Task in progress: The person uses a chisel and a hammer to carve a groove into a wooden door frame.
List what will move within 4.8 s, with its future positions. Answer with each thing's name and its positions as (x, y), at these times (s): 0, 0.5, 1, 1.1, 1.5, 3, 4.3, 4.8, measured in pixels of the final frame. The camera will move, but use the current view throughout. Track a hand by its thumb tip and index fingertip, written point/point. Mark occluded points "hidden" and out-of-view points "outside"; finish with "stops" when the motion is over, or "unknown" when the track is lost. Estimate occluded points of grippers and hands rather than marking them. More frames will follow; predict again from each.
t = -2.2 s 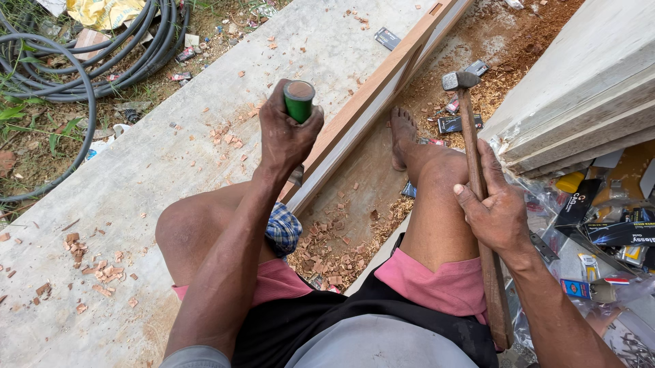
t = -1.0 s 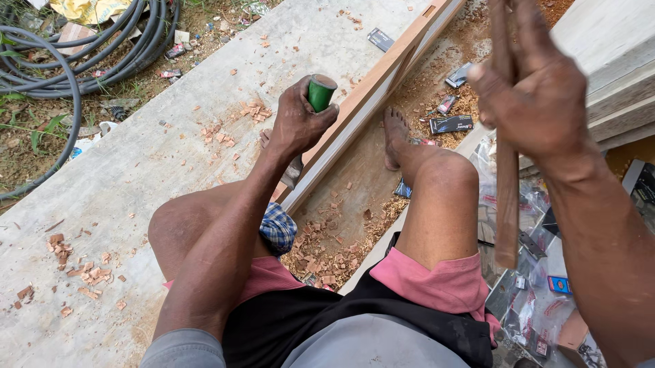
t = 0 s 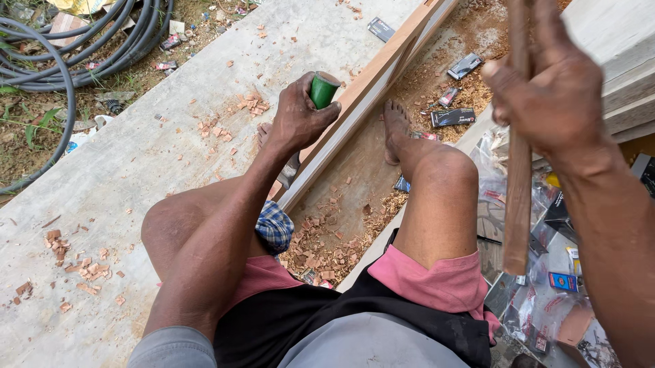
green-handled chisel: (320, 96) (319, 95) (319, 96) (320, 95) (322, 97) (322, 103) (317, 106) (312, 108)
hammer with long wooden handle: (519, 102) (523, 100) (515, 102) (468, 137) (484, 120) (436, 181) (445, 179) (452, 160)
left hand: (337, 106)/(330, 91) (337, 105)/(329, 91) (337, 105)/(330, 90) (335, 107)/(328, 93) (338, 108)/(329, 95) (337, 116)/(329, 105) (333, 119)/(327, 106) (330, 119)/(322, 107)
right hand: (490, 63)/outside (502, 41)/(511, 5) (482, 51)/outside (446, 76)/(465, 16) (458, 89)/(496, 14) (403, 179)/(393, 121) (407, 171)/(402, 99) (426, 151)/(438, 89)

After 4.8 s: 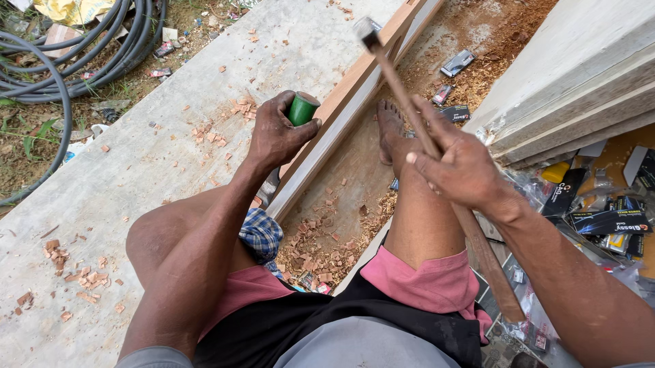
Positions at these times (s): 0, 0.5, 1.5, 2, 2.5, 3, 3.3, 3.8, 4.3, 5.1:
green-handled chisel: (300, 113) (297, 113) (215, 141) (187, 128) (226, 171) (227, 206) (200, 202) (185, 255) (207, 266) (219, 161)
hammer with long wooden handle: (438, 164) (415, 184) (450, 190) (457, 192) (458, 195) (454, 195) (450, 199) (455, 201) (453, 201) (460, 199)
left hand: (317, 124)/(310, 112) (315, 123)/(309, 110) (240, 130)/(227, 124) (204, 102)/(182, 103) (257, 157)/(242, 147) (255, 195)/(243, 189) (227, 187)/(212, 178) (199, 247)/(186, 234) (228, 251)/(220, 242) (252, 141)/(237, 137)
right hand: (412, 155)/(423, 93) (384, 176)/(382, 112) (432, 197)/(455, 145) (435, 198)/(461, 148) (436, 199)/(464, 149) (433, 199)/(460, 149) (430, 200)/(457, 151) (432, 201)/(459, 152) (432, 200)/(459, 151) (436, 198)/(466, 149)

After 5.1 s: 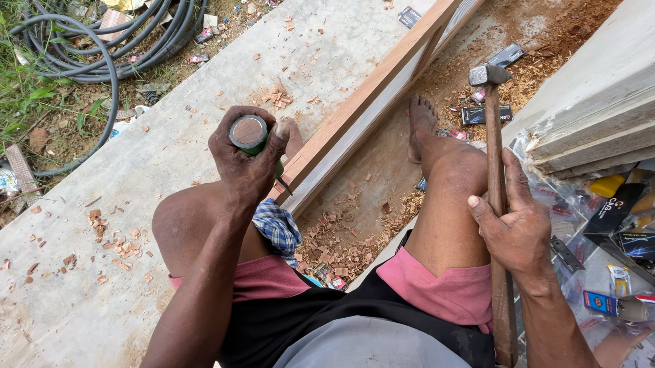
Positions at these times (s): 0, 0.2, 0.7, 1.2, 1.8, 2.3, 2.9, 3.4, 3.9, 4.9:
green-handled chisel: (253, 143) (258, 141) (263, 140) (268, 141) (276, 137) (286, 131) (292, 114) (310, 100) (333, 94) (344, 89)
hammer with long wooden handle: (497, 204) (499, 206) (500, 203) (499, 198) (551, 114) (429, 173) (482, 203) (488, 193) (443, 155) (476, 122)
left hand: (287, 126)/(272, 121) (290, 125)/(276, 122) (294, 126)/(282, 123) (296, 128)/(283, 123) (299, 124)/(286, 119) (311, 131)/(300, 125) (321, 108)/(307, 102) (335, 98)/(320, 94) (352, 98)/(345, 76) (360, 100)/(348, 93)
right hand: (471, 201)/(511, 151) (473, 203)/(511, 152) (475, 202)/(512, 151) (475, 205)/(513, 157) (488, 135)/(562, 34) (417, 196)/(420, 130) (464, 214)/(491, 161) (470, 203)/(491, 146) (417, 157)/(402, 86) (445, 123)/(470, 42)

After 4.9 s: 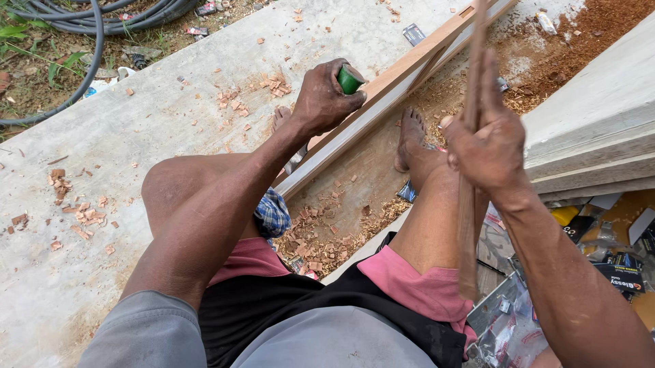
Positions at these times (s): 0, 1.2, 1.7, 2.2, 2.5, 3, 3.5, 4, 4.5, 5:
green-handled chisel: (347, 83) (348, 83) (349, 89) (350, 90) (344, 96) (345, 92) (342, 92) (345, 89) (314, 92) (296, 84)
hammer with long wooden handle: (470, 133) (443, 172) (451, 173) (482, 149) (454, 169) (449, 168) (433, 185) (428, 183) (456, 158) (462, 190)
left hand: (360, 97)/(350, 88) (361, 99)/(355, 90) (363, 102)/(353, 92) (362, 105)/(355, 96) (358, 106)/(350, 98) (355, 107)/(347, 98) (351, 106)/(345, 95) (352, 106)/(345, 95) (330, 104)/(317, 101) (316, 93)/(305, 92)
right hand: (441, 129)/(476, 58) (436, 139)/(465, 70) (426, 156)/(447, 85) (451, 141)/(489, 79) (422, 174)/(432, 107) (414, 172)/(426, 110) (413, 186)/(419, 126) (408, 180)/(418, 124) (429, 164)/(456, 102) (443, 200)/(465, 146)

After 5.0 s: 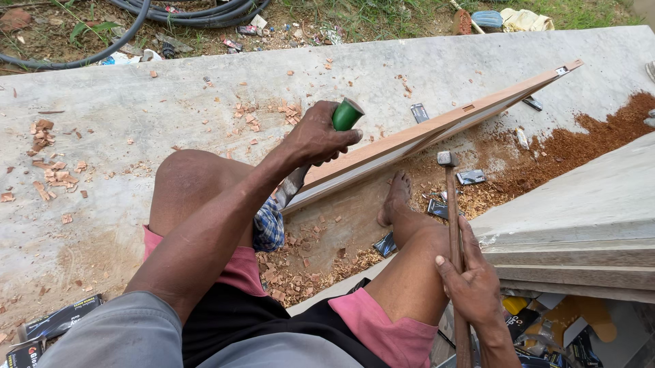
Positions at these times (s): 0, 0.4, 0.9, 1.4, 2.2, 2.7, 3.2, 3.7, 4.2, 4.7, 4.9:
green-handled chisel: (342, 121) (321, 120) (326, 125) (333, 136) (336, 140) (323, 130) (327, 135) (341, 120) (342, 122) (372, 126) (374, 129)
hammer with long wooden handle: (455, 256) (460, 251) (461, 252) (460, 251) (460, 251) (427, 207) (416, 228) (463, 274) (455, 280) (470, 269) (572, 284)
left hand: (358, 133)/(347, 129) (343, 129)/(332, 122) (350, 133)/(340, 126) (354, 150)/(346, 137) (349, 156)/(344, 145) (341, 144)/(328, 139) (344, 153)/(336, 144) (367, 131)/(354, 127) (364, 134)/(355, 128) (382, 143)/(377, 129) (384, 145)/(377, 136)
right hand: (437, 260)/(465, 217) (440, 257)/(475, 222) (442, 257)/(477, 222) (442, 257)/(477, 223) (439, 257)/(475, 222) (414, 211)/(436, 148) (401, 235)/(407, 177) (443, 277)/(476, 237) (438, 278)/(471, 239) (451, 272)/(479, 230) (563, 205)/(644, 152)

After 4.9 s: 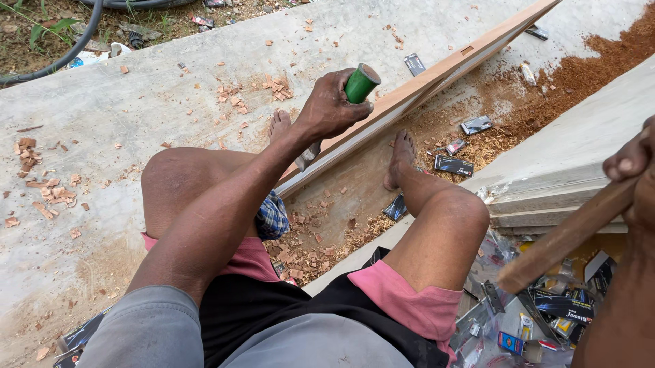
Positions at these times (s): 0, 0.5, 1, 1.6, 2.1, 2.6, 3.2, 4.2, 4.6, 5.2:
green-handled chisel: (356, 90) (358, 90) (358, 90) (359, 91) (360, 93) (360, 94) (359, 95) (323, 81) (292, 75) (292, 93)
hammer with long wooden handle: (583, 223) (566, 148) (523, 179) (546, 150) (507, 156) (439, 196) (483, 173) (460, 197) (478, 213) (480, 214)
left hand: (369, 106)/(360, 97) (371, 108)/(362, 97) (367, 107)/(359, 97) (367, 111)/(359, 101) (366, 113)/(359, 102) (365, 112)/(361, 99) (362, 118)/(356, 107) (340, 93)/(333, 85) (318, 85)/(309, 80) (328, 101)/(315, 85)
right hand: (568, 140)/outside (507, 139)/(558, 62) (488, 162)/(521, 108) (511, 110)/(557, 48) (483, 124)/(496, 104) (425, 177)/(430, 149) (461, 157)/(494, 105) (442, 189)/(469, 142) (461, 202)/(502, 164) (462, 204)/(506, 167)

